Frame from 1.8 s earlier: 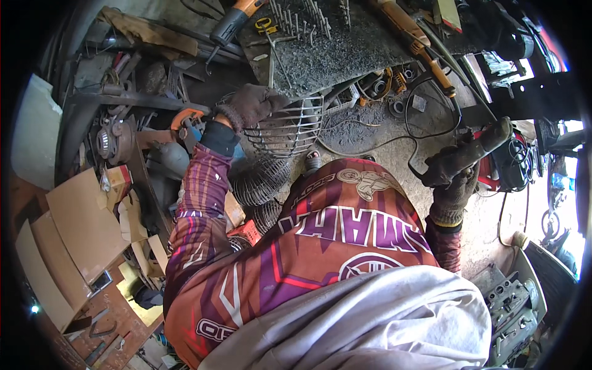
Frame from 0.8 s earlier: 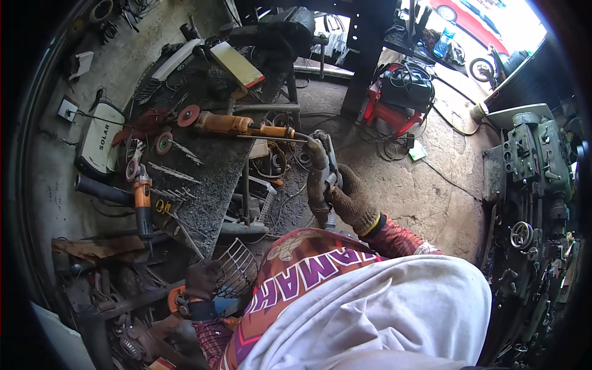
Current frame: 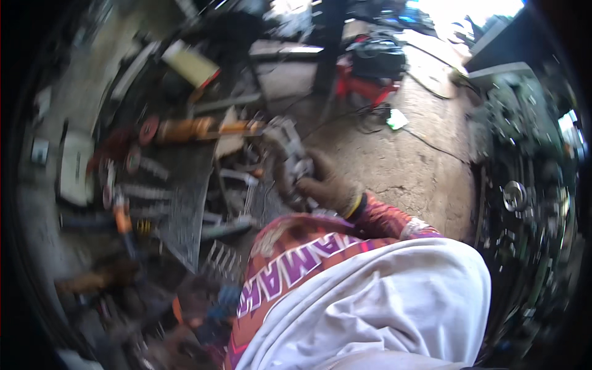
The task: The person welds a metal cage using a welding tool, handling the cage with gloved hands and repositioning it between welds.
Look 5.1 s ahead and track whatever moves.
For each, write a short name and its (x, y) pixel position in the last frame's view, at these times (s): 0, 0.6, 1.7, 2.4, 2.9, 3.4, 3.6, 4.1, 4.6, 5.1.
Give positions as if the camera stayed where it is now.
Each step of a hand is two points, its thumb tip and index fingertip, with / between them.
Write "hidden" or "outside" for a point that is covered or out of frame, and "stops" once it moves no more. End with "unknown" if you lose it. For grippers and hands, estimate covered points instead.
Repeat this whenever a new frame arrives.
metal wire cage: (225, 262) (200, 240) (196, 239) stops
welding electrode holder with rod: (289, 159) (279, 172) (266, 192) (261, 194) (263, 189) (260, 191) (258, 192) (257, 188) (250, 168) (247, 171)
left hand: (200, 274)/(200, 271) (172, 245)/(176, 247) stops
right hand: (293, 187)/(290, 155) (280, 196)/(273, 174) (262, 209)/(257, 185) (260, 209)/(251, 184) (261, 204)/(254, 182) (261, 209)/(252, 185) (259, 210)/(251, 186) (260, 204)/(248, 183) (255, 184)/(250, 168) (254, 185)/(249, 168)

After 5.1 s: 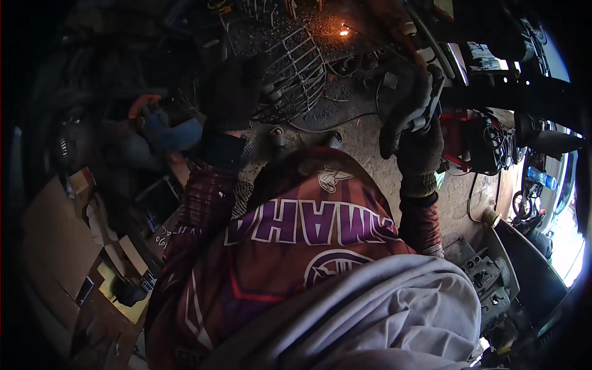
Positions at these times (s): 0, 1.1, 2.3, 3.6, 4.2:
welding electrode holder with rod: (413, 108) (405, 124) (404, 123) (416, 117) (411, 129)
right hand: (401, 122)/(416, 110) (387, 134)/(403, 113) (391, 130)/(402, 113) (401, 124)/(399, 114) (397, 137)/(408, 114)

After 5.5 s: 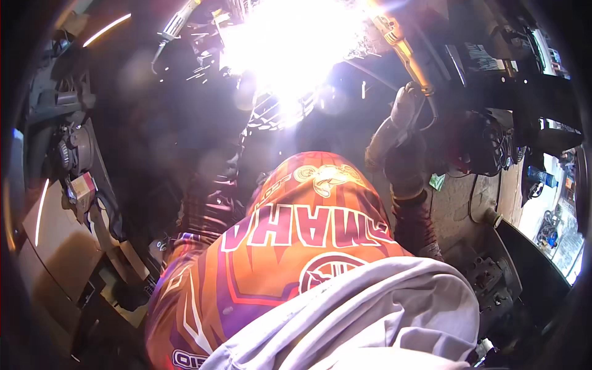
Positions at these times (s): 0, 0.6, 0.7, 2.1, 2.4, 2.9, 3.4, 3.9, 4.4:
left hand: (257, 68)/(245, 68) (261, 70)/(254, 77) (260, 68)/(250, 72) (264, 69)/(252, 69) (260, 67)/(246, 70) (256, 72)/(242, 71) (260, 70)/(247, 73) (260, 69)/(246, 70) (258, 69)/(242, 71)
right hand: (391, 131)/(396, 117) (383, 137)/(396, 117) (381, 136)/(395, 118) (386, 136)/(402, 117) (379, 137)/(391, 119) (374, 134)/(388, 119) (375, 132)/(388, 119) (377, 138)/(397, 114) (374, 138)/(385, 121)

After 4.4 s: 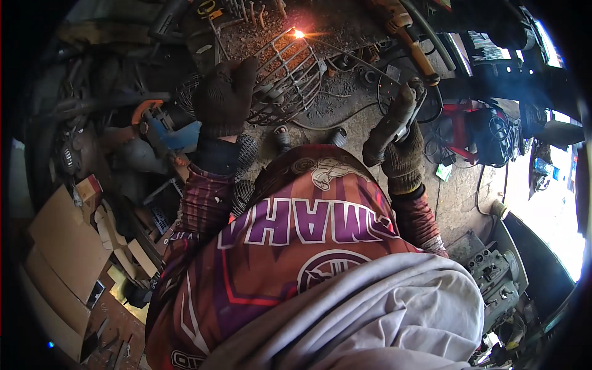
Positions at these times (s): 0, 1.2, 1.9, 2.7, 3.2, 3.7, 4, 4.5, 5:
metal wire cage: (285, 78) (289, 76) (273, 75) (281, 79) stops
welding electrode holder with rod: (395, 120) (399, 123) (375, 108) (369, 101) (368, 101) (376, 103) stops
left hand: (256, 64)/(240, 67) (256, 60)/(243, 56) (229, 43)/(222, 34) (240, 44)/(227, 49) (236, 53)/(229, 50) (238, 44)/(227, 50) (240, 48)/(227, 49) (239, 42)/(228, 53) (238, 49)/(231, 54)
right hand: (378, 130)/(390, 112) (381, 130)/(398, 108) (361, 122)/(372, 102) (357, 118)/(368, 97) (353, 116)/(365, 97) (359, 116)/(373, 94) (357, 118)/(370, 98) (357, 116)/(369, 97) (356, 116)/(373, 92)

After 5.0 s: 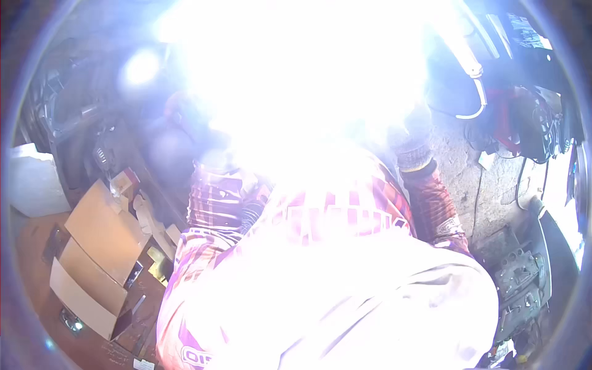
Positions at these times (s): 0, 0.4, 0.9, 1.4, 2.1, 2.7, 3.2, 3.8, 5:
welding electrode holder with rod: (400, 93) (403, 94) (394, 94) (393, 94) (406, 98) (415, 111) (413, 120) (410, 119) (420, 120)
left hand: (245, 46)/(242, 50) (245, 42)/(237, 45) (244, 42)/(238, 49) (250, 49)/(243, 46) (250, 40)/(251, 52) (256, 57)/(245, 63) (252, 66)/(242, 70) (244, 59)/(234, 58) (253, 64)/(240, 55)
right hand: (380, 106)/(399, 79) (384, 110)/(400, 86) (382, 111)/(396, 88) (380, 108)/(393, 87) (386, 112)/(405, 85) (397, 125)/(412, 97) (395, 130)/(408, 103) (391, 131)/(403, 106) (408, 120)/(417, 98)

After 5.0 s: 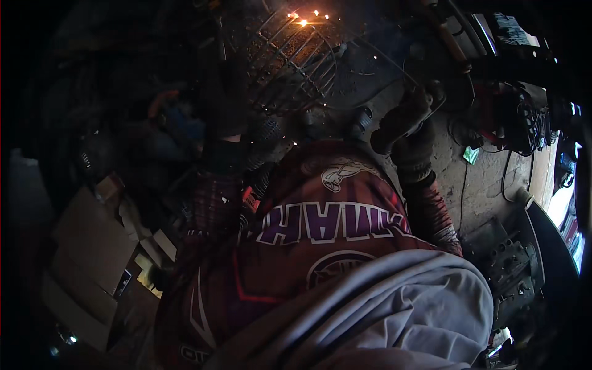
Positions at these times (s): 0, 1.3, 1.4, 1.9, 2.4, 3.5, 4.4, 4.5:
welding electrode holder with rod: (407, 116) (402, 116) (401, 115) (392, 113) stops
right hand: (395, 115)/(404, 94) (384, 117)/(397, 94) (386, 118)/(397, 96) (377, 121)/(387, 95) stops

